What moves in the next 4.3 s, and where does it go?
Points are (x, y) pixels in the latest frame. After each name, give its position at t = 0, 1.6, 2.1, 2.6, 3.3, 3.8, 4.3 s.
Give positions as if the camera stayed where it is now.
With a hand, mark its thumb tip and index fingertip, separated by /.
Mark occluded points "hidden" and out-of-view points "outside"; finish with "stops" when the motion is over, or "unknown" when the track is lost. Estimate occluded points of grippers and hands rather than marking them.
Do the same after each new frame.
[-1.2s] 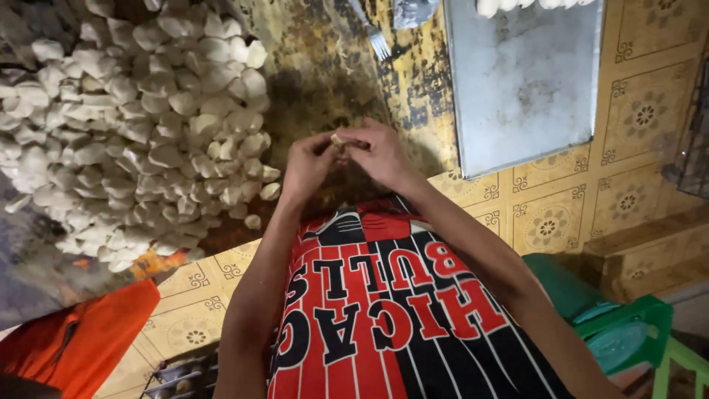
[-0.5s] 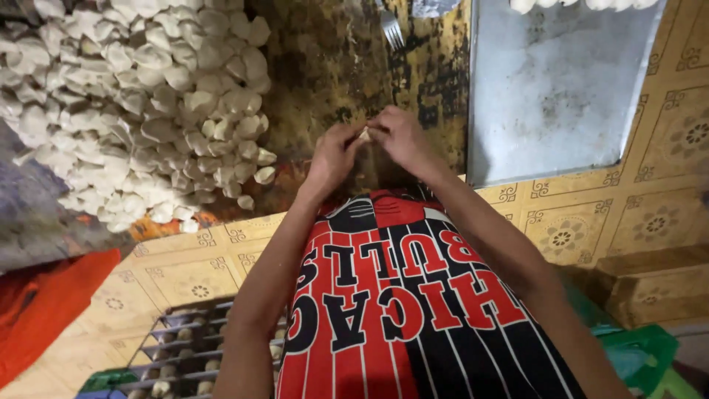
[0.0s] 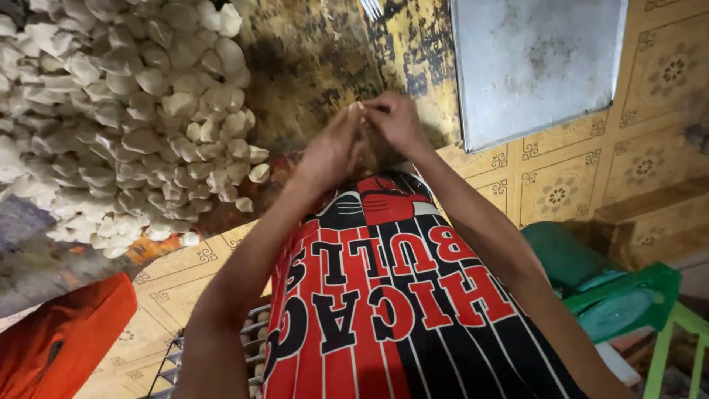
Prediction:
small dough ball: (359, 110) hidden (492, 8) stops
left hand: (365, 144)/(359, 106) (360, 0)/outside outside outside outside outside outside
right hand: (365, 116)/(364, 109) outside unknown

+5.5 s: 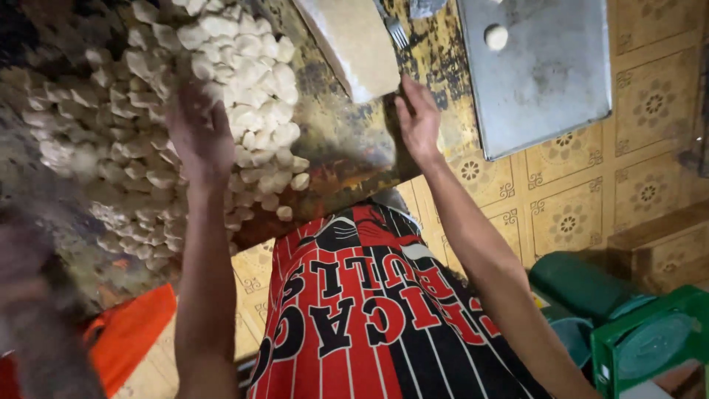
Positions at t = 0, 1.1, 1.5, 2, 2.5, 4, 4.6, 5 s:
small dough ball: hidden (377, 121) (360, 145) (367, 137) (383, 150) (498, 57) stops
left hand: (218, 101)/(207, 101) (376, 130)/(370, 122) (366, 147)/(358, 135) (373, 137)/(373, 126) (383, 149)/(386, 142) (305, 155)/(310, 147) (279, 162)/(269, 151) (362, 157)/(359, 147)
right hand: (397, 99)/(403, 78) (392, 134)/(388, 123) (366, 141)/(368, 127) (380, 142)/(374, 127) (388, 147)/(386, 141) (495, 84)/(491, 75) (385, 83)/(393, 70) (396, 91)/(396, 95)

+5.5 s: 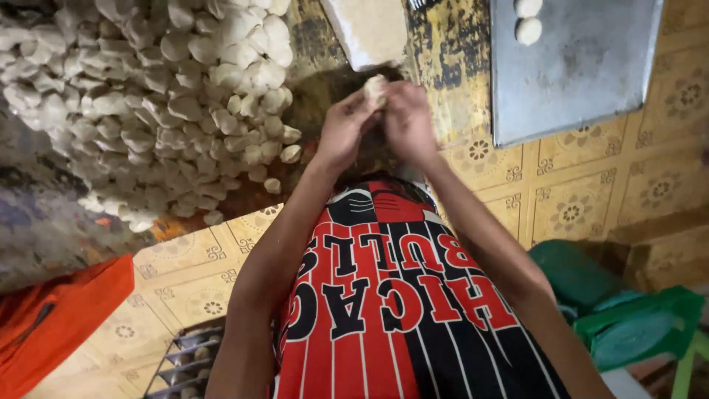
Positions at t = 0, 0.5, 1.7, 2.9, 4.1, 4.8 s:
small dough ball: (376, 91) (367, 116) (390, 122) hidden (558, 1) (558, 1)
small dough ball: hidden hidden hidden hidden (378, 91) (377, 120)
left hand: (376, 98)/(372, 87) (371, 118)/(367, 102) (388, 150)/(389, 113) (307, 148)/(306, 149) (378, 96)/(370, 87) (381, 124)/(377, 111)
right hand: (383, 100)/(380, 101) (375, 123)/(372, 105) (392, 128)/(394, 121) (432, 82)/(424, 87) (406, 109)/(401, 82) (380, 131)/(379, 125)

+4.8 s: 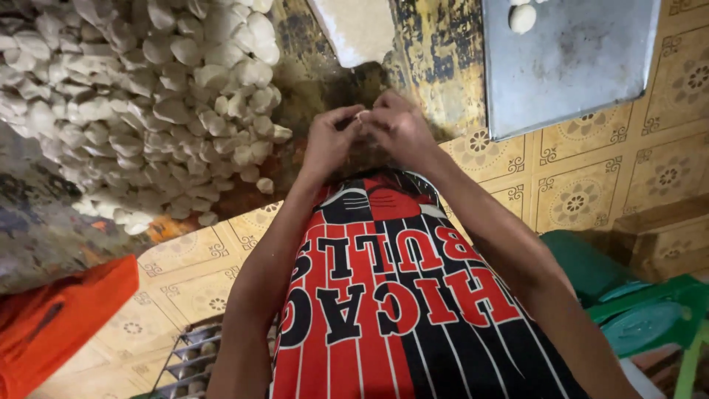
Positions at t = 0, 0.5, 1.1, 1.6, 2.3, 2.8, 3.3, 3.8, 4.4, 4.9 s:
small dough ball: (361, 116) (378, 115) (398, 113) (546, 7) (549, 18) stops
black smartphone: hidden hidden hidden hidden hidden hidden hidden outside (288, 190) (279, 196)
left hand: (367, 120)/(363, 106) (384, 126)/(384, 116) (360, 112)/(366, 89) (354, 139)/(358, 119) (299, 101)/(300, 81) (319, 89)/(306, 65) (322, 92)/(305, 64) (241, 56)/(240, 30) (236, 185)/(269, 148) (244, 172)/(275, 172)
right hand: (366, 128)/(364, 121) (385, 125)/(382, 117) (406, 116)/(412, 103) (545, 20)/(552, 0) outside unknown

